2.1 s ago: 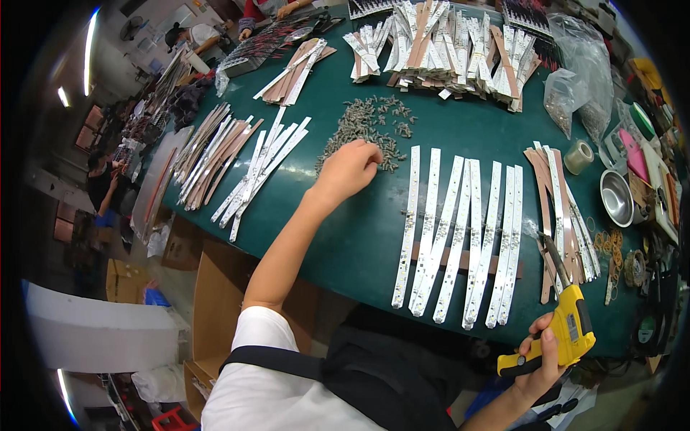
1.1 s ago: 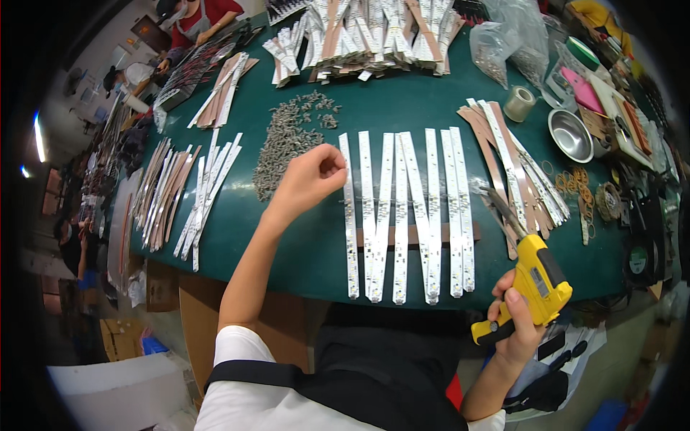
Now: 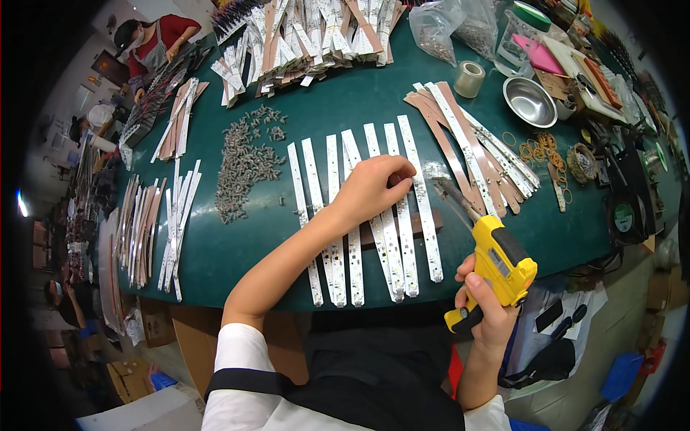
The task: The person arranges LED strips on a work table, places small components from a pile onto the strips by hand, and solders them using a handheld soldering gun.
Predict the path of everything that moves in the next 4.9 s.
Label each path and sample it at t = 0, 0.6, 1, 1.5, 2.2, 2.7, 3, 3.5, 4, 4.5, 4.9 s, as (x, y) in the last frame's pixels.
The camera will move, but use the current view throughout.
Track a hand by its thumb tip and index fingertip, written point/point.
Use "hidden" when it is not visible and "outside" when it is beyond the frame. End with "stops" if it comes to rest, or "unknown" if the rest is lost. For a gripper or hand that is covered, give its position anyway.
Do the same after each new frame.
yellow soldering gun: hidden (499, 257) (498, 257) (501, 258) (504, 260) (504, 261) (498, 252) (488, 241) (493, 242) (492, 241) (518, 252)
left hand: (407, 180)/(410, 173) (408, 182)/(408, 177) (409, 183)/(407, 178) (411, 180)/(413, 177) (414, 181)/(416, 177) (414, 184)/(416, 182) (411, 184)/(414, 176) (410, 183)/(413, 178) (412, 183)/(411, 180) (411, 182)/(412, 179) (397, 175)/(399, 165)

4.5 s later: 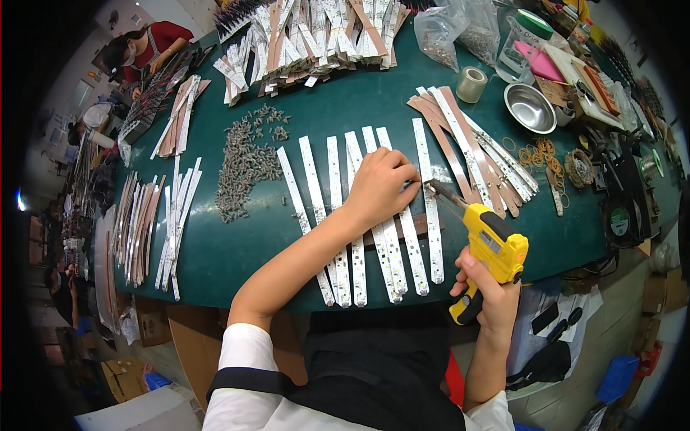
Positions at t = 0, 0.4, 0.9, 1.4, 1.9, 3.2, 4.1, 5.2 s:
yellow soldering gun: (494, 244) (518, 254) (497, 227) (493, 231) (487, 233) (456, 255) (533, 245) (528, 239)
bunch of white LED strips: (368, 225) (368, 225) (370, 213) (372, 215) (363, 214) (363, 210) (155, 184) (192, 211)
left hand: (414, 185)/(415, 182) (401, 177)/(403, 167) (318, 265)/(297, 238) (332, 258)/(324, 234) (328, 258)/(292, 226) (379, 259)/(372, 245) (182, 247)/(168, 237) (180, 216)/(172, 210)
right hand: (468, 257)/(469, 244) (495, 267)/(500, 231) (489, 244)/(476, 202) (484, 250)/(468, 210) (475, 252)/(457, 216) (444, 271)/(427, 230) (529, 254)/(521, 230) (524, 247)/(516, 222)

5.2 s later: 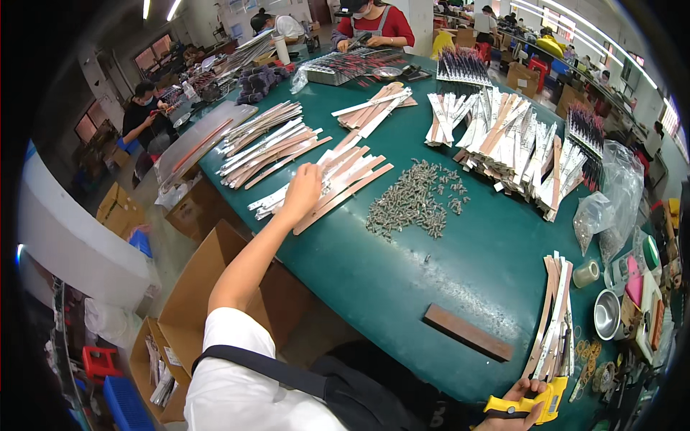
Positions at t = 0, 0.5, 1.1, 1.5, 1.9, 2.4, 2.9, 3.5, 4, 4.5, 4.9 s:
yellow soldering gun: (548, 401) (549, 406) (558, 420) (560, 418) (559, 417) (559, 415) (559, 414) stops
white LED strip: hidden hidden hidden hidden hidden hidden (481, 314) (460, 310) (464, 301) (467, 299) (453, 295)
left hand: (322, 178)/(319, 166) (325, 190)/(321, 162) (528, 312)/(548, 319) (542, 318)/(554, 329) (533, 309)/(540, 316) (488, 304)/(501, 309) (477, 295)/(492, 302) (467, 295)/(475, 298) (445, 331)/(469, 310) (436, 353)/(461, 329) (415, 342)/(440, 326)
right hand: (543, 405)/(548, 386) (542, 408)/(547, 393) (553, 427)/(570, 398) (555, 426)/(570, 396) (554, 425)/(569, 395) (555, 421)/(569, 392) (554, 420)/(568, 392) stops

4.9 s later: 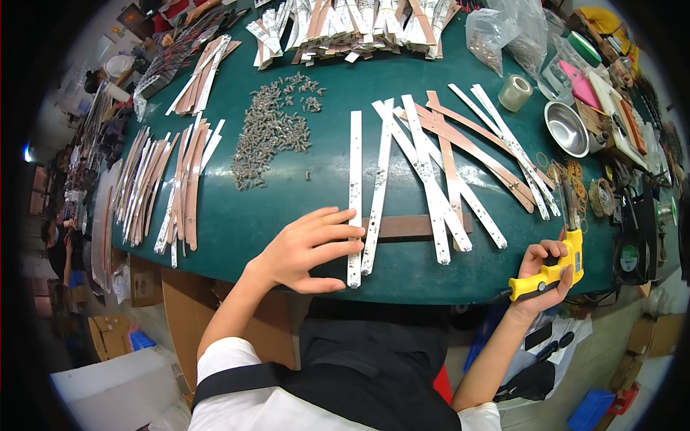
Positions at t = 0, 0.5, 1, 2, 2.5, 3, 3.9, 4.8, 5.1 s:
yellow soldering gun: (570, 258) (537, 265) (516, 269) (518, 281) (513, 279) (503, 314) (566, 278) (569, 269) (566, 273)
white LED strip: (381, 185) (371, 190) (372, 199) stops
white LED strip: (427, 179) (427, 179) (418, 176) (385, 198) stops
white LED strip: (426, 176) (426, 176) (426, 176) (408, 173) (410, 174) (403, 198) (398, 202) stops
left hand: (345, 275)/(359, 243) (379, 222)/(389, 184) (411, 250)/(435, 210) (420, 256)/(430, 199) (414, 291)/(436, 231) (400, 244)/(417, 198) (453, 160)/(465, 152) (412, 198)/(440, 198) (431, 204)/(448, 195)
right hand: (570, 268)/(566, 227) (529, 288)/(527, 237) (503, 287)/(504, 235) (504, 298)/(505, 249) (496, 301)/(496, 251) (489, 334)/(493, 276) (560, 287)/(559, 261) (563, 279)/(566, 238) (557, 290)/(559, 246)

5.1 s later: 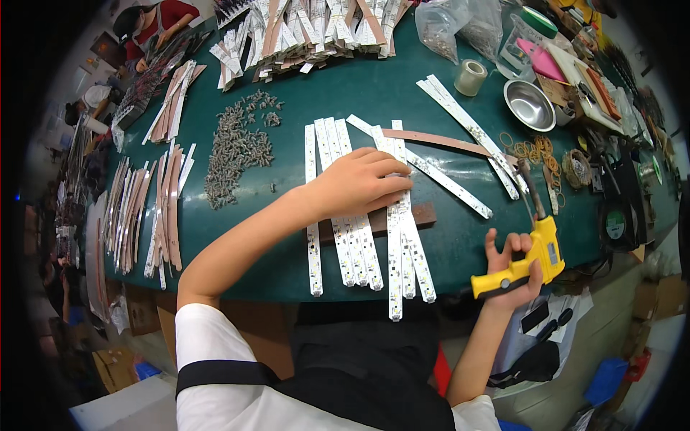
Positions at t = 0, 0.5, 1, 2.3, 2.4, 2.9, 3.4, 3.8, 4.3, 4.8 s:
yellow soldering gun: (546, 248) (501, 294) (495, 293) (522, 189) (521, 195) (584, 236) (521, 278) (509, 262) (524, 281) (497, 277)
white LED strip: (394, 226) (393, 224) (385, 224) (385, 226) (385, 221) (386, 213) (386, 205) (387, 199) stops
white LED strip: (404, 210) (404, 208) (397, 208) (394, 199) (394, 199) (394, 199) (394, 199) (398, 196) stops
white LED strip: (408, 215) (419, 197) (410, 198) (407, 194) (407, 194) (407, 194) (407, 194) (411, 195) stops
white LED strip: (425, 167) (425, 167) (425, 167) (473, 148) (475, 148) (459, 156) stops
copper-backed LED strip: (451, 142) (451, 142) (451, 142) (465, 128) (471, 129) (477, 131) stops
left hand: (394, 197)/(409, 186) (407, 209)/(421, 182) (402, 213)/(409, 186) (412, 225)/(418, 184) (412, 221)/(417, 182) (390, 177)/(390, 139) (386, 207)/(385, 163) (408, 239)/(412, 185) (352, 228)/(350, 182) (267, 183)/(265, 175)
right hand: (538, 266)/(535, 221) (484, 316)/(487, 269) (479, 312)/(482, 262) (517, 203)/(543, 157) (517, 210)/(541, 163) (563, 240)/(603, 191) (504, 297)/(505, 247) (500, 284)/(495, 232) (510, 302)/(505, 270) (481, 303)/(477, 248)

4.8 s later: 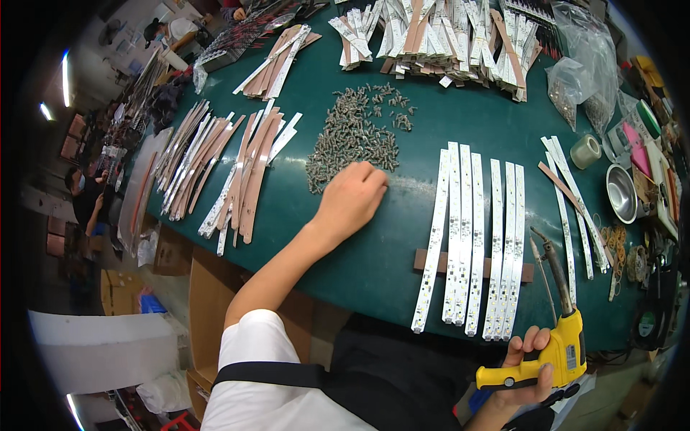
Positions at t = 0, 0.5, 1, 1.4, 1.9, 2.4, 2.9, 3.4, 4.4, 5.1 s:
yellow soldering gun: (565, 349) (562, 351) (553, 346) (542, 337) (524, 326) (518, 326) (500, 318) (500, 311) (524, 316) (540, 323)
left hand: (382, 187)/(383, 179) (384, 113)/(382, 109) (394, 123)/(391, 118) (424, 187)/(427, 187) (423, 210)/(426, 204) (428, 224)/(429, 218) (426, 226)/(429, 218) (424, 225)/(427, 218) (424, 224)/(427, 217) (351, 177)/(348, 169)
right hand: (549, 368)/(556, 318) (546, 370)/(554, 317) (533, 369)/(543, 316) (522, 358)/(533, 296) (498, 348)/(506, 294) (488, 348)/(495, 299) (468, 330)/(488, 287) (467, 323)/(494, 275) (493, 331)/(510, 290) (514, 336)/(533, 293)

